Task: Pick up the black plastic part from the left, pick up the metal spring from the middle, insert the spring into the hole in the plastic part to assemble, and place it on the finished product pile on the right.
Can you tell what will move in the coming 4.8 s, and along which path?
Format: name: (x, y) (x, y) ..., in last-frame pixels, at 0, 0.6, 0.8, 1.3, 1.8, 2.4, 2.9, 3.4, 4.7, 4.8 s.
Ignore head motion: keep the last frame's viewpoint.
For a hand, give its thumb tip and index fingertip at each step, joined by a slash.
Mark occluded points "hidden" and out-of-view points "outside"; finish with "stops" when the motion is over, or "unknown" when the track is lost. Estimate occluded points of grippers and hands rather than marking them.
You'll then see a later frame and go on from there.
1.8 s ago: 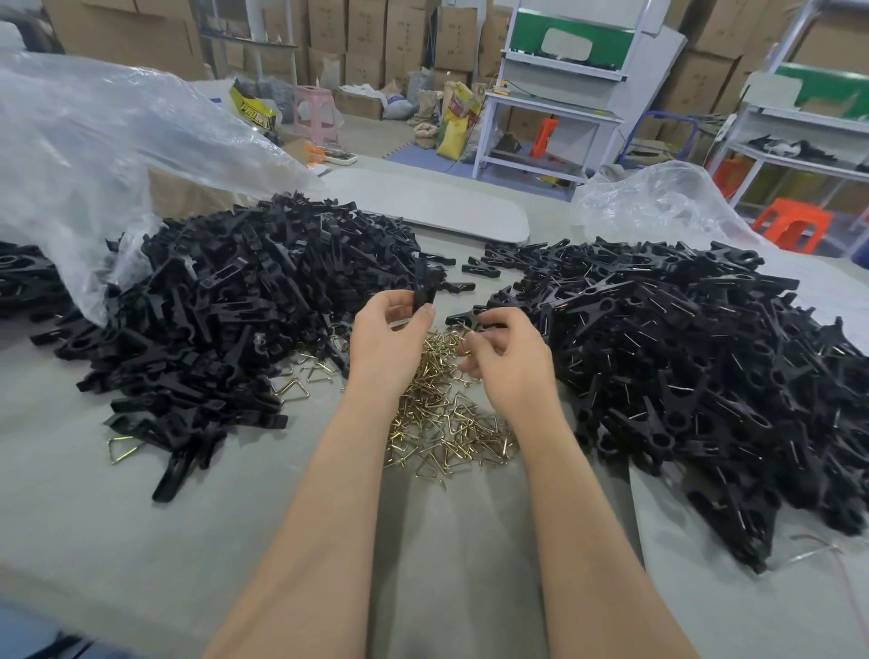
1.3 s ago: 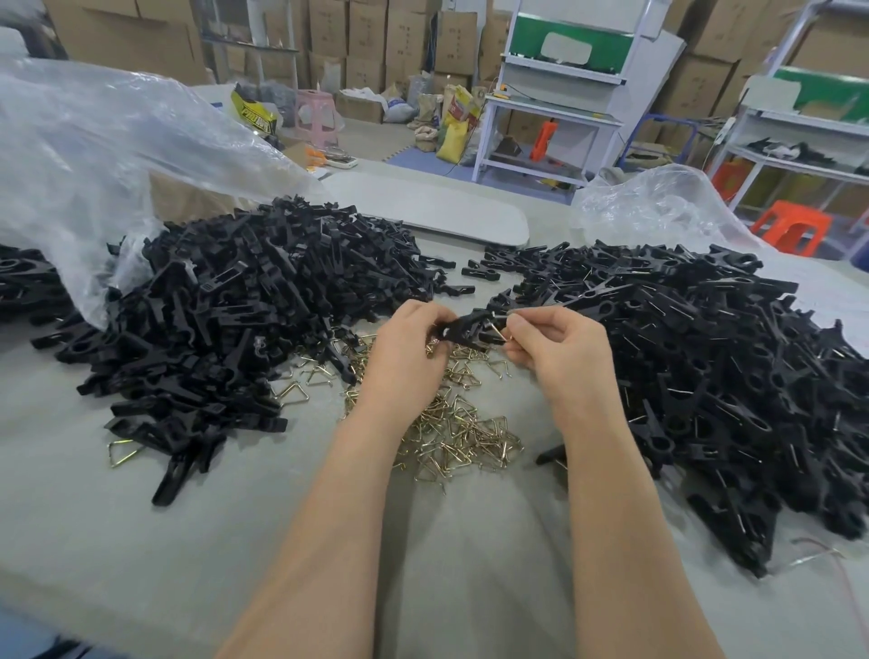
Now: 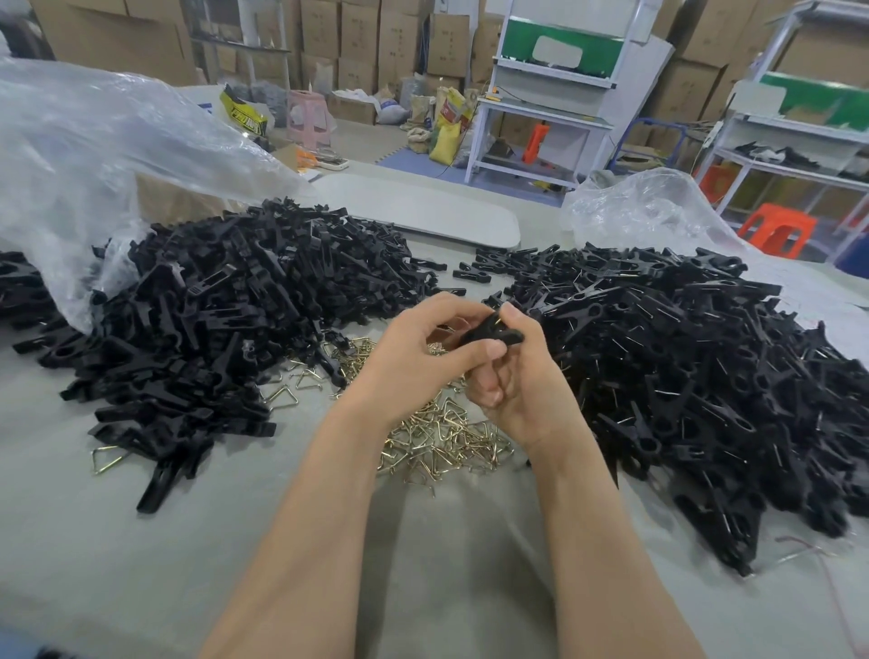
black plastic clamp: (489, 334) (549, 282) hidden hidden hidden hidden hidden hidden hidden hidden
black plastic clamp: hidden hidden hidden (368, 317) (465, 342) (466, 326) (470, 335) (462, 321) stops
left hand: (499, 345)/(503, 314) (457, 311)/(437, 260) (284, 289)/(276, 272) (302, 283)/(290, 253) (473, 352)/(488, 325) (458, 314)/(469, 320) (458, 336)/(465, 316) (452, 330)/(451, 317) (454, 324)/(452, 319) (453, 315)/(457, 316)
right hand: (497, 304)/(451, 337) (541, 268)/(520, 285) (498, 239)/(512, 251) (358, 314)/(351, 302) (469, 342)/(475, 333) (473, 325)/(469, 316) (482, 311)/(482, 319) (460, 328)/(467, 306) (468, 326)/(470, 317) (471, 328)/(469, 318)

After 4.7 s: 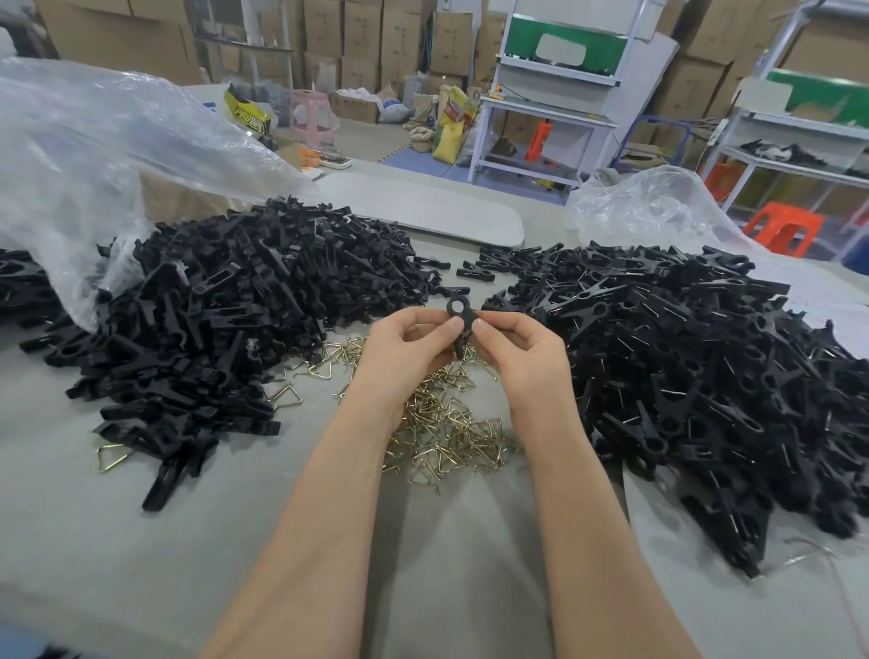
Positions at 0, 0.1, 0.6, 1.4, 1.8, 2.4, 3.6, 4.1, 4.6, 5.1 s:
black plastic clamp: (462, 323) (464, 321) (328, 214) (337, 254) (389, 282) (362, 276) (461, 325) (483, 332) (507, 341) (501, 349)
brass wire spring: hidden hidden hidden hidden hidden hidden (505, 317) (493, 325) (513, 328) (503, 336)
left hand: (458, 322)/(457, 318) (457, 313)/(462, 314) (315, 239)/(323, 227) (334, 268)/(343, 263) (392, 293)/(393, 289) (369, 283)/(363, 277) (454, 334)/(450, 314) (465, 341)/(468, 322) (498, 362)/(500, 340) (508, 361)/(512, 319)
right hand: (473, 324)/(474, 315) (475, 326)/(474, 316) (371, 302)/(361, 289) (408, 362)/(401, 342) (443, 345)/(436, 342) (408, 377)/(411, 340) (510, 316)/(510, 311) (501, 319)/(499, 330) (516, 316)/(467, 351) (493, 322)/(462, 350)

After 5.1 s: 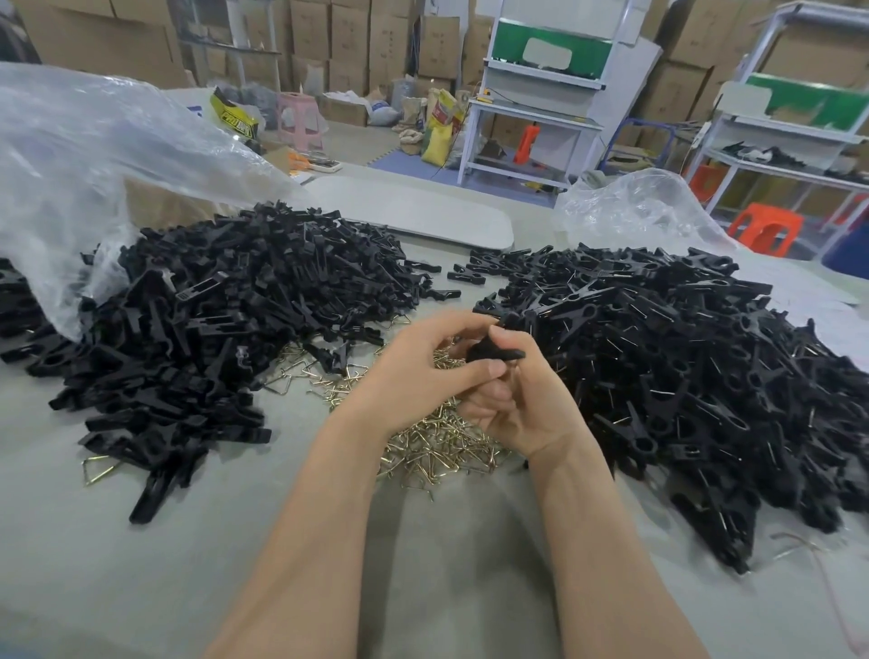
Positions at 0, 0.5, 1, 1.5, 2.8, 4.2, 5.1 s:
black plastic clamp: (492, 352) (669, 230) hidden hidden hidden hidden hidden
black plastic clamp: hidden hidden (344, 328) (450, 306) (467, 316) (430, 304) (386, 287)
left hand: (499, 364)/(502, 323) (376, 276)/(357, 249) (291, 309)/(280, 293) (448, 317)/(460, 308) (453, 319)/(475, 297) (424, 303)/(428, 296) (387, 293)/(398, 300)
right hand: (483, 326)/(453, 354) (629, 215)/(581, 234) (352, 333)/(351, 313) (454, 316)/(451, 309) (471, 315)/(467, 300) (462, 327)/(471, 316) (457, 343)/(451, 329)

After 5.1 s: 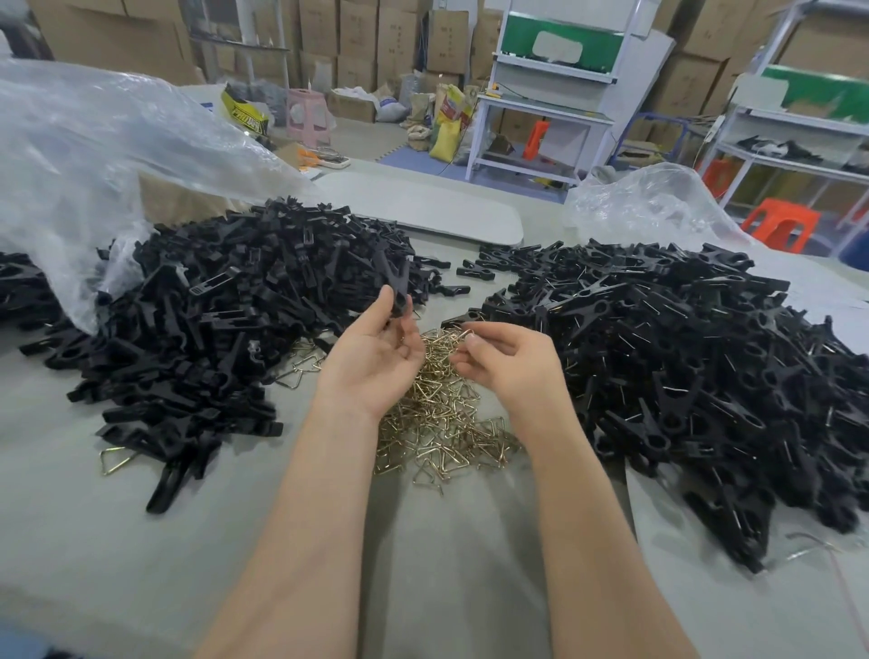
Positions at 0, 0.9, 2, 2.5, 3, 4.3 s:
black plastic clamp: (396, 283) (479, 335) (497, 348) (675, 207) hidden hidden
brass wire spring: (460, 337) (490, 332) (501, 336) hidden hidden hidden
black plastic clamp: hidden hidden hidden hidden (361, 326) (463, 313)
left hand: (398, 289)/(408, 295) (460, 341)/(469, 317) (507, 362)/(513, 326) (317, 275)/(312, 267) (302, 290)/(293, 260) (454, 314)/(461, 312)
right hand: (468, 339)/(461, 325) (497, 325)/(498, 338) (497, 314)/(444, 351) (570, 197)/(549, 235) (352, 320)/(349, 313) (477, 316)/(485, 297)

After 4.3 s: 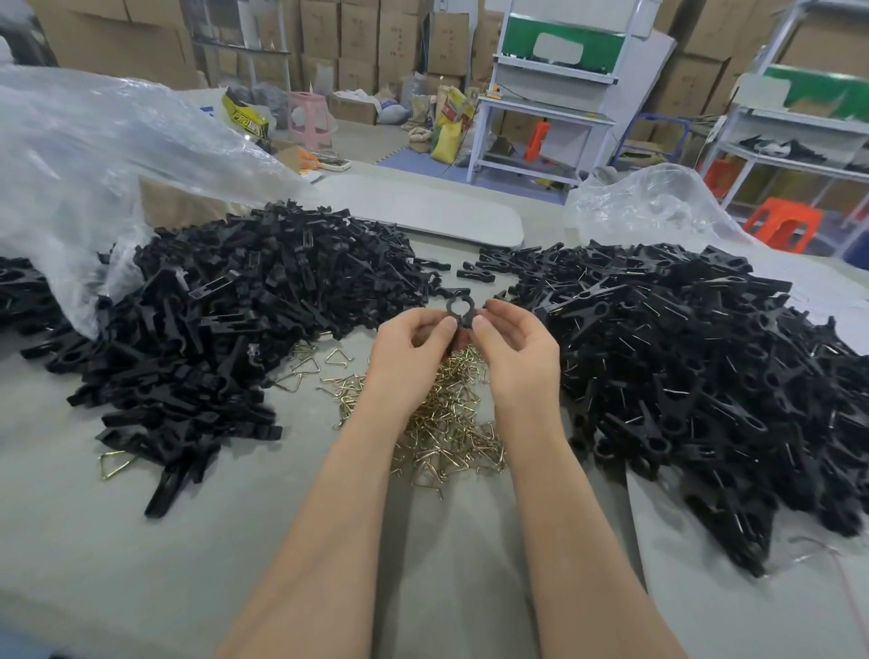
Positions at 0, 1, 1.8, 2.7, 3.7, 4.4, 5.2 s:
black plastic clamp: (462, 315) (410, 291) (399, 285) (412, 286) (472, 335) (505, 341) (481, 333)
brass wire spring: hidden hidden (441, 348) (449, 337) (486, 327) (510, 332) hidden
left hand: (452, 317)/(460, 315) (418, 294)/(417, 293) (397, 294)/(411, 291) (417, 304)/(405, 300) (455, 345)/(459, 324) (506, 355)/(509, 334) (491, 356)/(483, 308)
right hand: (476, 319)/(484, 300) (457, 335)/(470, 328) (452, 349)/(439, 340) (455, 338)/(455, 331) (493, 318)/(493, 328) (506, 308)/(468, 355) (487, 316)/(485, 340)

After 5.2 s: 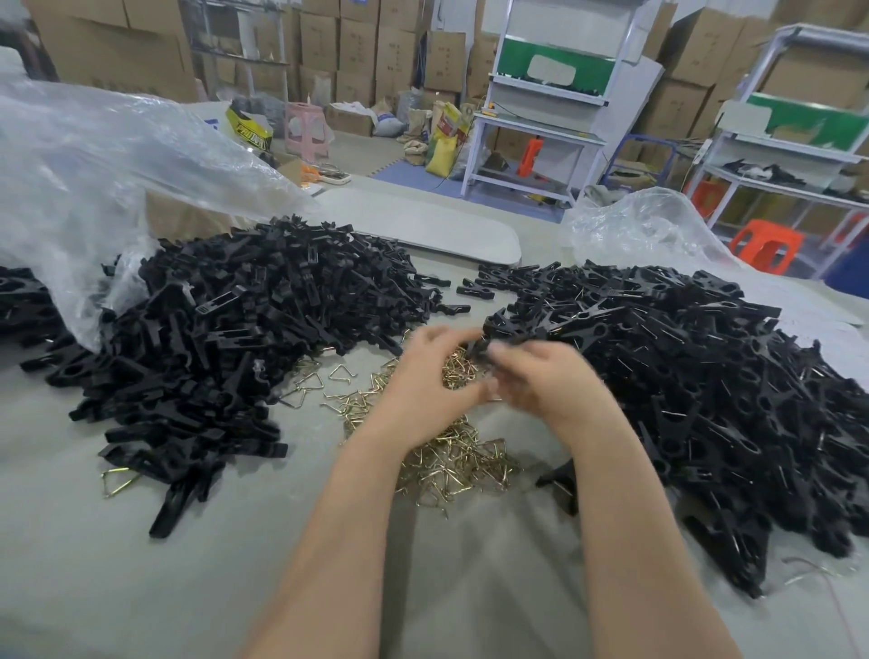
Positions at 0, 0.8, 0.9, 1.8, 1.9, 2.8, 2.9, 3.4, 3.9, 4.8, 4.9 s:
black plastic clamp: hidden (340, 331) (381, 314) (421, 331) (424, 337) (473, 343) (468, 342) (466, 335) (467, 340) (386, 298) (386, 304)
left hand: (497, 377)/(489, 328) (342, 327)/(328, 313) (377, 318)/(367, 301) (442, 328)/(444, 326) (436, 321)/(447, 333) (461, 350)/(464, 321) (456, 346)/(454, 321) (462, 345)/(461, 325) (464, 348)/(465, 329) (391, 312)/(394, 305) (385, 311)/(392, 309)
right hand: (492, 336)/(489, 360) (384, 330)/(364, 320) (403, 318)/(392, 303) (500, 360)/(505, 337) (501, 355)/(509, 344) (479, 348)/(498, 317) (477, 348)/(482, 333) (479, 345)/(478, 333) (478, 348)/(475, 336) (477, 368)/(514, 317) (453, 368)/(475, 328)

